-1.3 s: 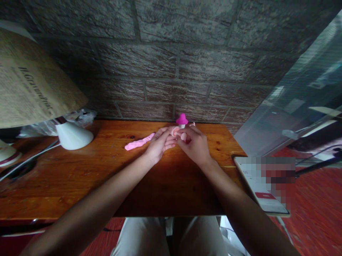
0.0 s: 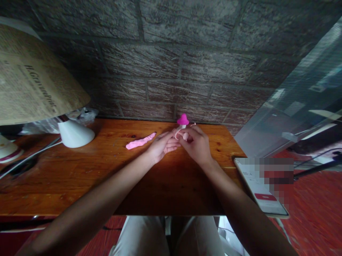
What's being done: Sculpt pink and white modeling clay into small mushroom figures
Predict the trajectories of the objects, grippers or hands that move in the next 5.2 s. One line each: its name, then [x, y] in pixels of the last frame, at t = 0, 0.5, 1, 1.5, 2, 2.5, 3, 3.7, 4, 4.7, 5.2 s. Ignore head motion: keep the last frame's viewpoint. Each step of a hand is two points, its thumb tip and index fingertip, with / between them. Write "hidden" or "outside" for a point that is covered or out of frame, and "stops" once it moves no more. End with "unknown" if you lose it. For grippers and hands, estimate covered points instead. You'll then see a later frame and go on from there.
pale pink rolled clay figure: [178, 134] [177, 133] [179, 134] [178, 132] [178, 132] [176, 132] [173, 129] [172, 129] [173, 129] stops
left hand: [177, 129]/[179, 135] [175, 127]/[177, 133] [177, 128]/[178, 134] [177, 128]/[178, 133] [178, 128]/[177, 134] [174, 126]/[174, 129] [172, 126]/[171, 127] [173, 128]/[171, 127] [174, 130]/[173, 125] [177, 131]/[176, 126] [177, 131]/[177, 127]

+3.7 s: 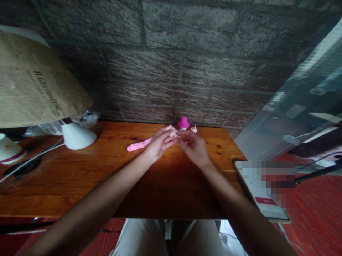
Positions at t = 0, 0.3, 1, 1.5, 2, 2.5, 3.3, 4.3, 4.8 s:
pale pink rolled clay figure: [172, 132] [174, 131] [176, 131] [176, 133] [176, 132] [178, 132] [178, 132] [178, 130] [181, 135]
left hand: [174, 131]/[172, 129] [175, 132]/[173, 128] [177, 134]/[176, 128] [178, 134]/[177, 129] [178, 135]/[178, 129] [179, 136]/[179, 130] [178, 135]/[176, 130] [177, 133]/[177, 129] [180, 137]/[180, 132]

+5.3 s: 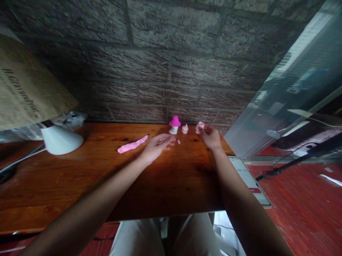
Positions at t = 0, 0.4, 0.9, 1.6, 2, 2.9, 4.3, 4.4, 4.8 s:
pale pink rolled clay figure: [200, 128] [198, 130] [198, 130] [198, 131] [198, 128] [198, 124] [176, 130] stops
right hand: [198, 127]/[198, 125] [197, 131]/[197, 128] [197, 135]/[201, 128] [198, 135]/[204, 127] [197, 134]/[201, 128] [195, 127]/[198, 123] [174, 138]/[175, 133] stops

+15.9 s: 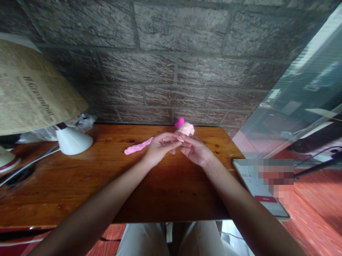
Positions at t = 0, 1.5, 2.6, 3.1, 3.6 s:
pale pink rolled clay figure: [185, 130] [179, 138] [205, 132] stops
left hand: [182, 145]/[180, 139] [176, 142]/[174, 136] [189, 162]/[189, 160] stops
right hand: [180, 137]/[181, 134] [178, 148]/[176, 130] [202, 136]/[206, 130] [203, 138]/[208, 130] [206, 139]/[212, 129]

